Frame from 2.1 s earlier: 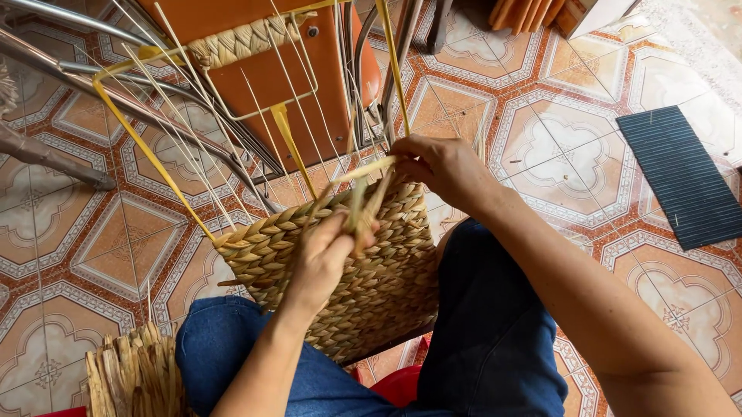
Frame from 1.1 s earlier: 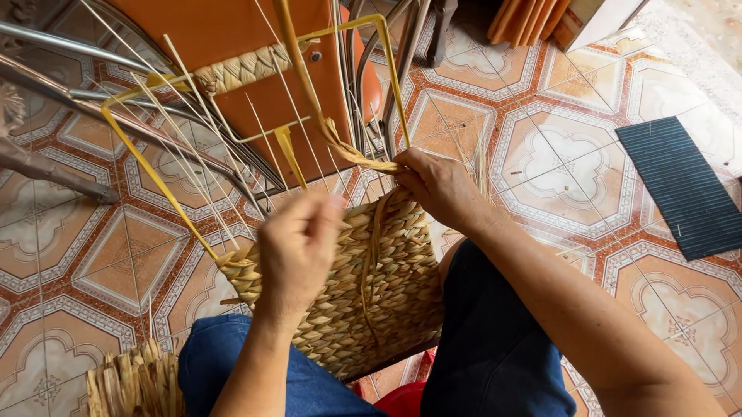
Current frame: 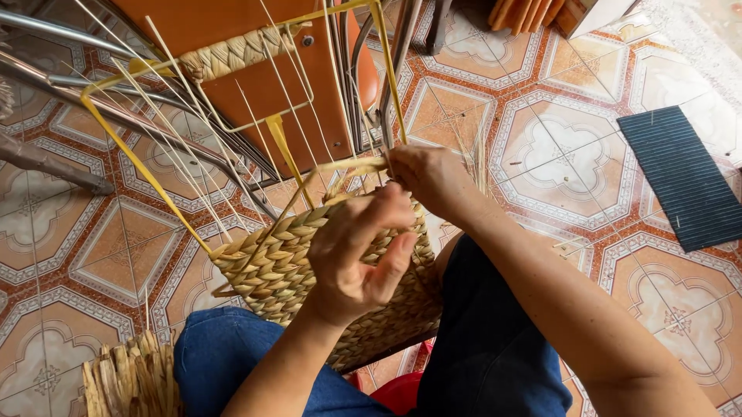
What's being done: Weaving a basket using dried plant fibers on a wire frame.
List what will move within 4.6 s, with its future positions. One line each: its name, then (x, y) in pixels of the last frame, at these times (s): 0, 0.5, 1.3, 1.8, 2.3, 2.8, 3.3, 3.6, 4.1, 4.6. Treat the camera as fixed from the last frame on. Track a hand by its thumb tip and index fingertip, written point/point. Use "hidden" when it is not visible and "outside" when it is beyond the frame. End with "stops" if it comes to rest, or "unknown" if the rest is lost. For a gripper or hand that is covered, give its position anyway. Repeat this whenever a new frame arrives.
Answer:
partly woven basket panel on wire frame: (319, 261) (330, 253) (324, 254) (335, 254) (331, 261) (336, 257) (336, 255) (334, 257) (342, 256) (341, 255)
bunch of dried fiber weaving strands: (348, 168) (375, 191) (335, 219) (352, 211) (332, 170) (386, 185) (350, 190) (372, 203) (352, 197) (324, 161)
left hand: (407, 223)/(392, 189) (361, 206)/(350, 207) (410, 217)/(385, 201) (344, 223)/(348, 231) (321, 184)/(352, 189) (392, 183)/(391, 179) (337, 196)/(326, 188) (373, 224)/(349, 200) (352, 208)/(342, 196) (355, 151)/(359, 153)
right hand: (390, 167)/(390, 165) (398, 166)/(401, 160) (423, 171)/(418, 155) (418, 168)/(419, 158) (383, 179)/(382, 172) (393, 168)/(393, 166) (383, 180)/(375, 171) (382, 171)/(386, 163) (370, 198)/(368, 183) (378, 179)/(381, 167)

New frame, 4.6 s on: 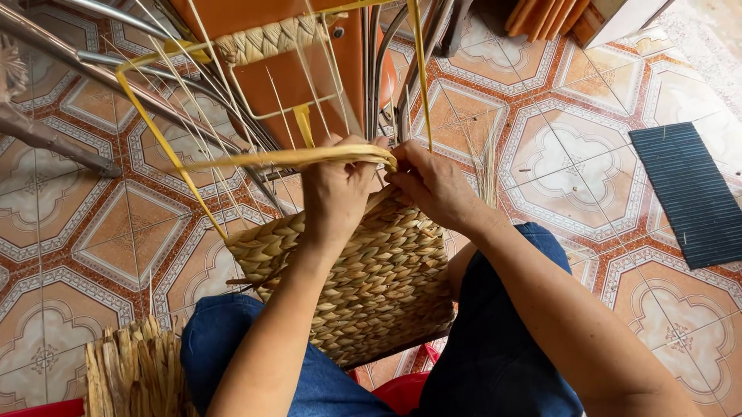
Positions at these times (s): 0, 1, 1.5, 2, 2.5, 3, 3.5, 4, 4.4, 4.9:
partly woven basket panel on wire frame: (354, 249) (351, 247) (340, 240) (342, 242) (347, 252) (349, 258) (344, 250) stops
bunch of dried fiber weaving strands: (342, 154) (366, 195) (293, 224) (335, 194) (342, 153) (337, 190) (360, 214) (318, 192) (323, 152) (325, 206)
left hand: (376, 145)/(377, 148) (360, 207)/(345, 194) (372, 221)/(359, 198) (316, 202)/(305, 198) (356, 161)/(362, 151) (346, 200)/(323, 156) (366, 221)/(336, 205) (332, 218)/(307, 220) (340, 171)/(341, 165) (313, 206)/(308, 196)
right hand: (393, 175)/(397, 163) (381, 176)/(386, 171) (393, 159)/(394, 158) (366, 195)/(360, 181) (375, 176)/(378, 168) (361, 187)/(357, 183) (359, 178)/(364, 169) (347, 197)/(346, 188) (359, 184)/(363, 175) (346, 193)/(340, 186)

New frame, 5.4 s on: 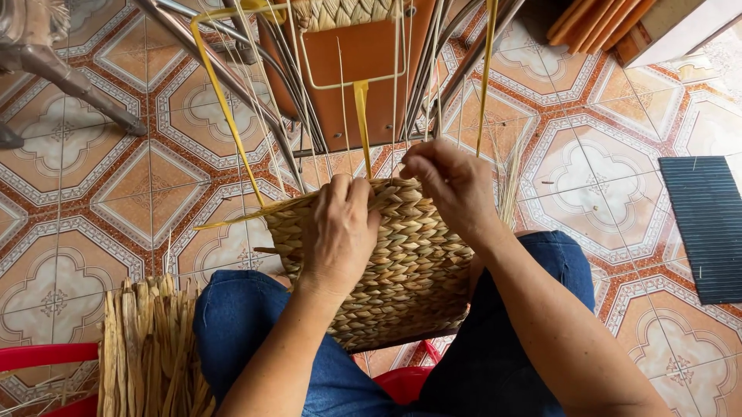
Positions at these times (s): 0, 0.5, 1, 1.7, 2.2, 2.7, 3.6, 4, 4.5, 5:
partly woven basket panel on wire frame: (377, 232) (375, 235) (380, 235) (377, 233) (375, 235) (370, 238) (375, 242) (374, 246) (376, 237) (377, 241)
bunch of dried fiber weaving strands: (307, 203) (364, 152) (372, 163) (363, 196) (356, 219) (350, 217) (357, 224) (360, 229) (360, 226) (368, 218)
long dried fiber strand: hidden hidden hidden hidden hidden hidden (136, 280) (266, 178) (241, 243) (246, 240)
left hand: (371, 208)/(364, 194) (322, 197)/(328, 188) (368, 178)/(366, 174) (342, 212)/(342, 191) (121, 271)/(115, 264) (172, 324)/(157, 324) (142, 278)/(154, 271) (251, 188)/(265, 173) (362, 198)/(360, 191) (363, 183)/(359, 181)
right hand: (412, 161)/(409, 158) (381, 175)/(380, 170) (382, 162)/(386, 157) (384, 165)/(378, 146) (386, 173)/(377, 153) (378, 174)/(371, 158) (385, 183)/(375, 166) (394, 180)/(384, 168) (383, 187)/(381, 174) (390, 177)/(387, 170)

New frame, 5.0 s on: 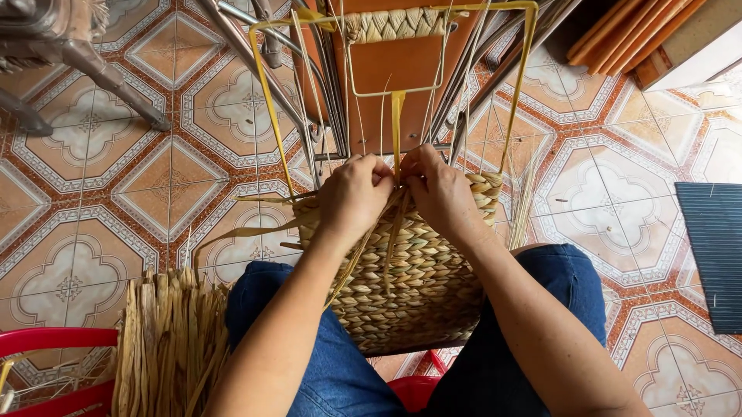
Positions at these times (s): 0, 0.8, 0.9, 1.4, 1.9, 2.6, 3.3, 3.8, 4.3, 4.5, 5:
bunch of dried fiber weaving strands: (388, 214) (378, 195) (369, 194) (394, 160) (359, 187) (297, 201) (337, 197) (352, 208) (352, 215) (347, 210) (354, 207)
long dried fiber strand: (267, 229) (254, 242) (239, 240) (246, 245) (248, 255) (253, 270) (178, 191) (300, 129) (196, 175) (188, 169) (235, 246)
left hand: (385, 179)/(381, 177) (361, 206)/(360, 194) (360, 203)/(361, 196) (375, 175)/(377, 174) (354, 195)/(342, 178) (363, 206)/(356, 194) (327, 190)/(321, 182) (338, 154)/(349, 158) (339, 190)/(310, 141) (329, 193)/(317, 156) (350, 227)/(333, 194)
right hand: (413, 174)/(411, 167) (396, 193)/(392, 162) (382, 203)/(380, 167) (394, 182)/(397, 178) (383, 186)/(379, 182) (394, 181)/(386, 170) (357, 201)/(354, 185) (376, 182)/(380, 177) (362, 189)/(358, 183) (364, 186)/(360, 176) (367, 177)/(370, 167)

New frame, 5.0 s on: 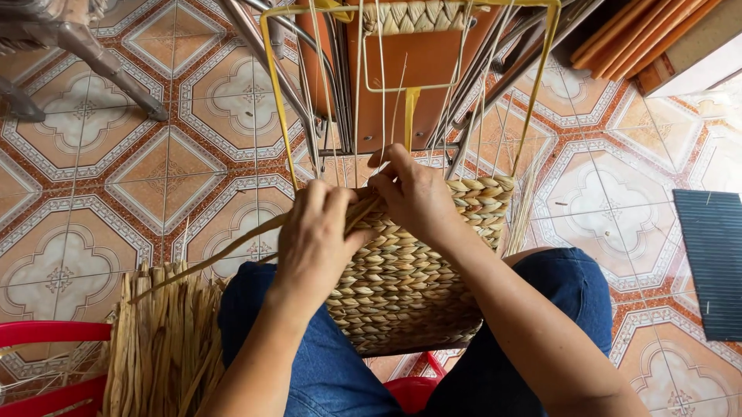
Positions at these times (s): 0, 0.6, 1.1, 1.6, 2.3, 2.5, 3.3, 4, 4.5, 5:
bunch of dried fiber weaving strands: (365, 206) (328, 166) (343, 158) (348, 146) (281, 208) (280, 207) (330, 163) (322, 228) (325, 201) (306, 171)
long dried fiber strand: (243, 241) (235, 263) (343, 241) (263, 146) (353, 213) (343, 208) (327, 220) (114, 161) hidden hidden
left hand: (360, 226)/(345, 192) (355, 212)/(340, 206) (354, 217)/(332, 239) (358, 186)/(366, 187) (344, 224)/(330, 207) (333, 217)/(322, 207) (338, 165)/(347, 161) (296, 212)/(275, 173) (330, 213)/(318, 201) (313, 192)/(303, 189)
right hand: (380, 175)/(383, 166) (364, 186)/(366, 175) (372, 180)/(376, 175) (375, 176)/(373, 170) (363, 177)/(367, 164) (360, 184)/(351, 168) (356, 179)/(362, 174) (338, 185)/(342, 186) (352, 166)/(356, 158) (335, 185)/(337, 177)

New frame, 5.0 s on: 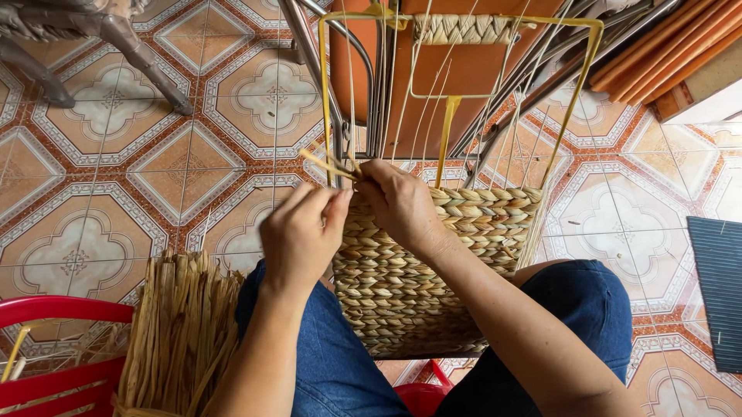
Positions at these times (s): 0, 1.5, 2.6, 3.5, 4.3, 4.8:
bunch of dried fiber weaving strands: (334, 168) (323, 205) hidden hidden hidden hidden
long dried fiber strand: hidden hidden (240, 264) (234, 249) (244, 219) (297, 199)
left hand: (341, 188)/(332, 185) (177, 297)/(161, 296) (345, 198)/(345, 177) (349, 204)/(345, 194) (346, 220)/(334, 201) (301, 202)/(289, 196)
right hand: (361, 184)/(362, 176) (428, 182)/(416, 182) (360, 196)/(355, 170) (374, 224)/(371, 211) (355, 160)/(362, 165) (333, 204)/(327, 188)

